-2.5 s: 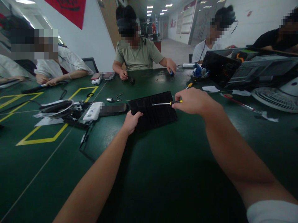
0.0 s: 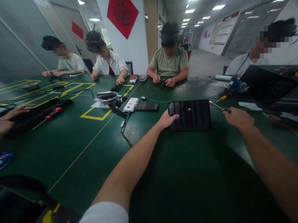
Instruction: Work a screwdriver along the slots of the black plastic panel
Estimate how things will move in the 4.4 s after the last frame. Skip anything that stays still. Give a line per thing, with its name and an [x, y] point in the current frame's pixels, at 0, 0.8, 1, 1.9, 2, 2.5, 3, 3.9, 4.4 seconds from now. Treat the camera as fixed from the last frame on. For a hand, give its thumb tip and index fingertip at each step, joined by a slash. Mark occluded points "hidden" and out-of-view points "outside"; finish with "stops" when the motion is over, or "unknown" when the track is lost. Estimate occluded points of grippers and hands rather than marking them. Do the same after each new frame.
yellow and black screwdriver: hidden [220, 116] [221, 116] [227, 117] stops
smartphone: [147, 107] [149, 106] [151, 108] [159, 123] [171, 121] [189, 126] [185, 127] stops
left hand: [179, 115]/[177, 110] [154, 103]/[153, 101] unknown

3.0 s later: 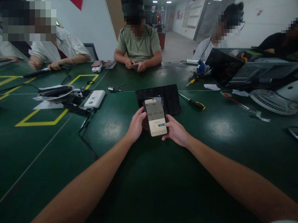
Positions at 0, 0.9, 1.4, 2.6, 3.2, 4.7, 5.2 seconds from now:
left hand: [146, 112]/[149, 108] [146, 114]/[149, 107] [146, 114]/[149, 108] [150, 117]/[151, 109] [149, 115]/[150, 111] [151, 117]/[150, 111] [149, 113]/[150, 112]
right hand: [163, 123]/[160, 116] [159, 126]/[158, 119] [160, 127]/[159, 119] [163, 129]/[160, 119] stops

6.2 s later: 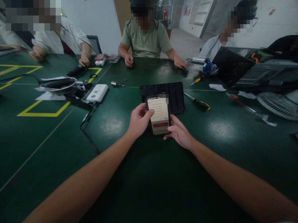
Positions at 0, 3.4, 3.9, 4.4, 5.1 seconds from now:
smartphone: [159, 115] [130, 92] [130, 93] [119, 94] [119, 94]
left hand: [155, 111]/[153, 108] [129, 102]/[135, 84] [126, 100]/[132, 79] [135, 96]/[132, 92] [151, 102]/[149, 97]
right hand: [166, 129]/[163, 117] [159, 132]/[155, 118] [156, 134]/[154, 119] [164, 121]/[166, 109] [198, 104]/[199, 104]

